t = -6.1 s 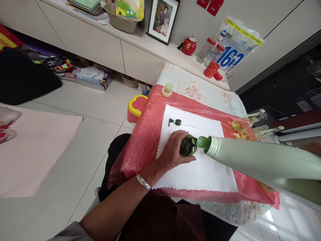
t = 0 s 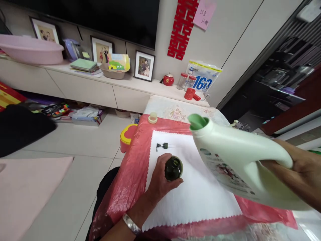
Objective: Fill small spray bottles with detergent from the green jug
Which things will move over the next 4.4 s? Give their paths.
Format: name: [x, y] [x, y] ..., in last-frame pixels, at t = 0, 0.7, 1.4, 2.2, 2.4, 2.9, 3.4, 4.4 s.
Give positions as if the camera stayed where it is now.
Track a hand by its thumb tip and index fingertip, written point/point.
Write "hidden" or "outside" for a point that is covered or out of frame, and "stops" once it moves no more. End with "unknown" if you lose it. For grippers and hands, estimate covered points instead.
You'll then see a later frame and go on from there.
pale green detergent jug: [241, 164] [204, 132] [206, 130] stops
dark green pump head with tube: [164, 146] [164, 146] [164, 146] [188, 140] [219, 146] [204, 151] [188, 157] [180, 156]
right hand: [263, 160]/[261, 150] [213, 133]/[213, 137] [205, 150]/[203, 145] [188, 144]/[188, 144] [208, 155]/[208, 152] [191, 158]/[192, 154] [178, 164]/[178, 159] [174, 164]/[173, 160]

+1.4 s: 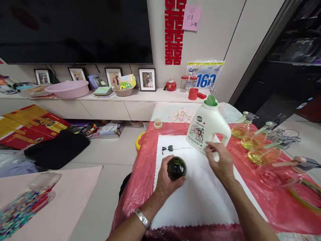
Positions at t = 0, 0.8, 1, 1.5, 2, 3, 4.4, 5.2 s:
dark green pump head with tube: [169, 148] [188, 140] [215, 142] [198, 149] [187, 157] [180, 157] [174, 158] [174, 159]
left hand: [185, 178]/[172, 157] [185, 177]/[173, 157] [186, 178]/[173, 157] [188, 181]/[173, 156] [185, 177]/[172, 157] [185, 175]/[174, 156] [175, 170]/[169, 155] [176, 163]/[176, 157]
right hand: [207, 149]/[206, 143] [188, 144]/[190, 144] [205, 153]/[207, 149] [185, 157]/[188, 153] [177, 164]/[179, 160] [173, 165]/[173, 161] [204, 164]/[196, 156] [185, 175]/[185, 159]

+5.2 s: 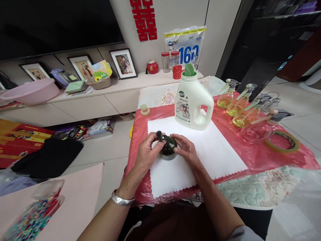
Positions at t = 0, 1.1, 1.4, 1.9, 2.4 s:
right hand: [175, 149]/[173, 136] [168, 157]/[170, 135] stops

